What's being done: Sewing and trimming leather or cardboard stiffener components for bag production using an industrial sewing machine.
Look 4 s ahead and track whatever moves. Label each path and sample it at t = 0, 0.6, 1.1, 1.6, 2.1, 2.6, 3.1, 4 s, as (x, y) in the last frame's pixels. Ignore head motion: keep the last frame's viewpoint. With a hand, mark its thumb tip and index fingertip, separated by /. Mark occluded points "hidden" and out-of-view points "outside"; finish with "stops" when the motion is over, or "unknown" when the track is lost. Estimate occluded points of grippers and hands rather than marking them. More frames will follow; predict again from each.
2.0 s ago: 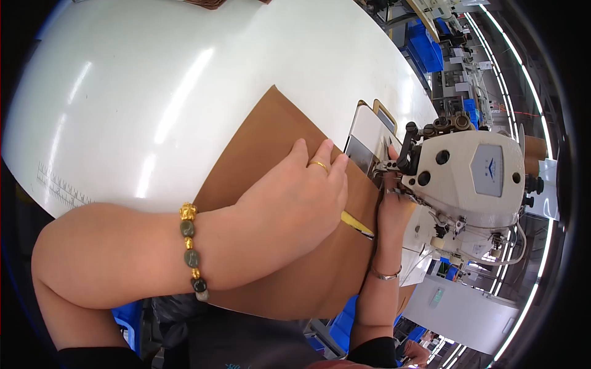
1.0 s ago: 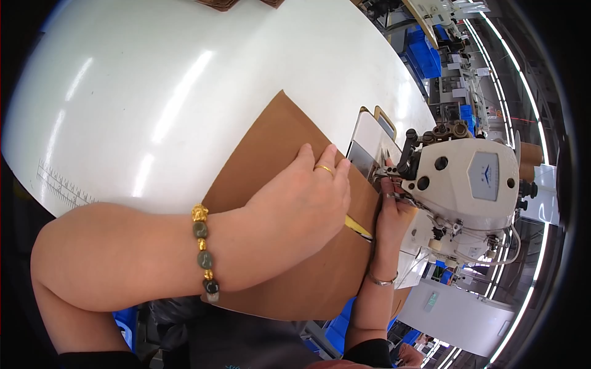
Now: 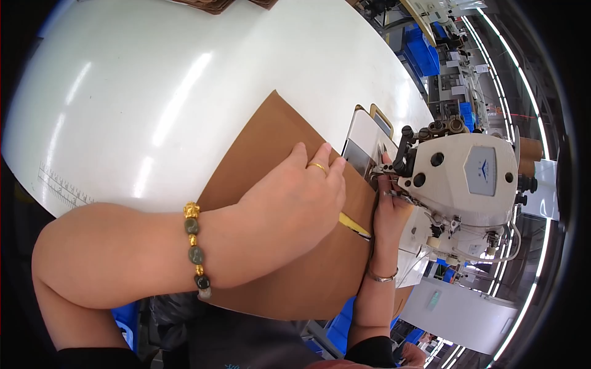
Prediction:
brown slotted leather panel: (298, 249) (294, 251) (314, 241) (310, 218) (329, 175) (346, 172) (347, 174) hidden
red-handled thread snips: (384, 154) (380, 213) (372, 261) (352, 198) (342, 221) (369, 236) hidden hidden
sewing machine handwheel: hidden hidden hidden hidden hidden hidden (480, 251) (466, 257)
left hand: (312, 208)/(331, 175) (310, 215)/(329, 175) (301, 230)/(332, 172) (310, 220)/(336, 163) (332, 163)/(349, 119) (321, 223)/(343, 173) (334, 225)/(351, 177) unknown
right hand: (382, 176)/(389, 159) (384, 187)/(386, 182) (371, 244)/(378, 238) (358, 205)/(361, 174) (345, 221)/(354, 196) (375, 231)/(385, 214) (482, 250)/(480, 253) (471, 256)/(466, 253)

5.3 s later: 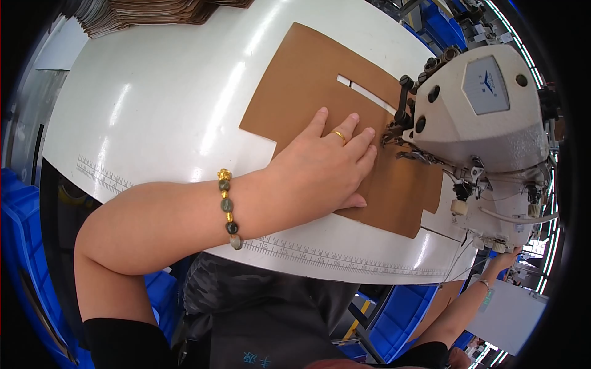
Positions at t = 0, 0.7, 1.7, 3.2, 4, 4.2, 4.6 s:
red-handled thread snips: hidden (438, 236) (350, 193) stops
right hand: (516, 245)/(520, 241) (446, 216)/(451, 202) (360, 180)/(362, 163) (368, 185)/(364, 159) (365, 192)/(357, 160) stops

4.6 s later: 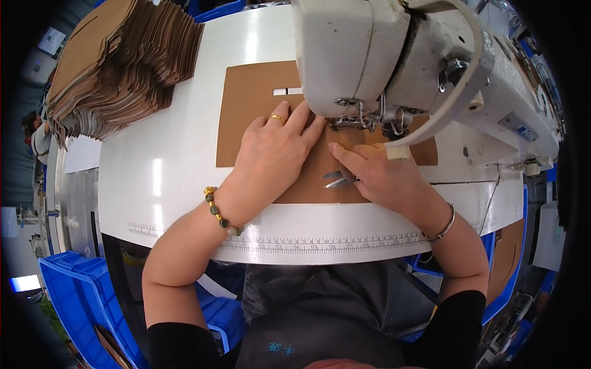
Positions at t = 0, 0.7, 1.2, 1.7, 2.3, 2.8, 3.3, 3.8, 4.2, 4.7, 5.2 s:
brown slotted leather panel: (328, 134) (327, 131) (327, 132) (328, 133) (330, 129) (276, 147) (206, 218) (199, 221) stops
red-handled thread snips: (344, 179) (343, 175) (346, 174) (346, 174) (367, 157) (397, 154) (383, 164) (250, 198) (242, 202) (242, 203) (249, 169)
left hand: (298, 143)/(314, 119) (297, 137)/(311, 116) (295, 135)/(309, 113) (323, 150)/(311, 114) (324, 149)/(309, 114) (274, 172)/(264, 130) (214, 221)/(203, 197) (216, 204)/(209, 200) (217, 204)/(212, 196) (209, 209)/(201, 206) (172, 251)/(168, 250)
right hand: (355, 174)/(333, 149) (353, 161)/(338, 141) (360, 166)/(334, 143) (355, 164)/(336, 143) (375, 163)/(361, 138) (379, 150)/(365, 145) (374, 162)/(363, 156) (252, 209)/(252, 190) (244, 210)/(251, 198) (244, 205)/(250, 199) (251, 174)/(259, 171)

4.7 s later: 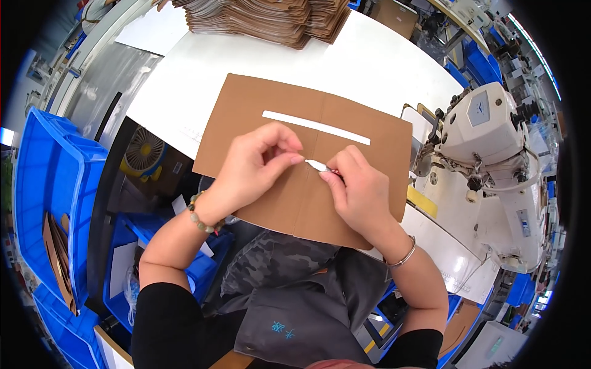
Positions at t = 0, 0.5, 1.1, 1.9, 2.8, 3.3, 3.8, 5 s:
brown slotted leather panel: (305, 166) (305, 166) (305, 166) (193, 85) (198, 80) stops
brown slotted leather panel: hidden hidden hidden hidden hidden hidden (373, 72) (355, 103)
red-handled thread snips: (326, 170) (348, 147) (355, 148) (394, 225) (368, 215) (363, 191) (369, 187) (345, 141)
left hand: (293, 157)/(289, 150) (185, 176)/(179, 173) (287, 209)/(276, 160) (161, 78)/(162, 64) outside unknown
right hand: (326, 173)/(336, 171) (349, 152)/(355, 154) (346, 153)/(354, 149) (379, 217)/(396, 202) (370, 216)/(380, 212) (360, 197)/(371, 196) (367, 194)/(375, 199) (353, 149)/(360, 152)

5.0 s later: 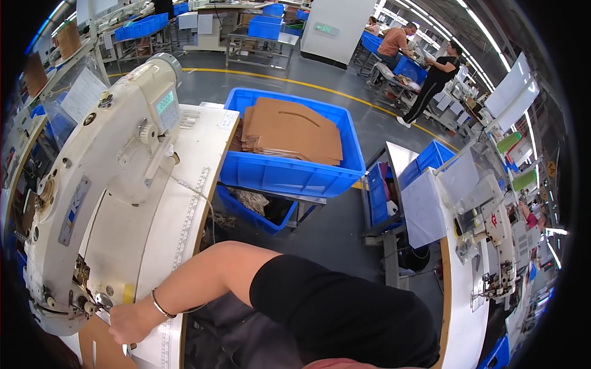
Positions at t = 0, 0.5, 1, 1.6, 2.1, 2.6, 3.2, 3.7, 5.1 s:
brown slotted leather panel: (102, 346) (110, 338) (111, 322) (111, 306) (109, 315) (117, 312) (115, 312) (115, 307) (110, 313)
red-handled thread snips: (128, 347) (118, 315) (123, 307) (111, 279) (124, 260) (134, 295) (134, 304) (136, 293) hidden
sewing machine handwheel: (169, 69) (169, 69) (169, 69) (169, 69) hidden hidden hidden hidden (220, 23)
right hand: (131, 338)/(130, 331) (123, 302)/(122, 300) (126, 294)/(125, 294) (119, 267)/(118, 268) (123, 259)/(106, 255) (123, 282)/(117, 285) (126, 299)/(122, 301) (133, 289)/(119, 284) (203, 27)/(213, 26)

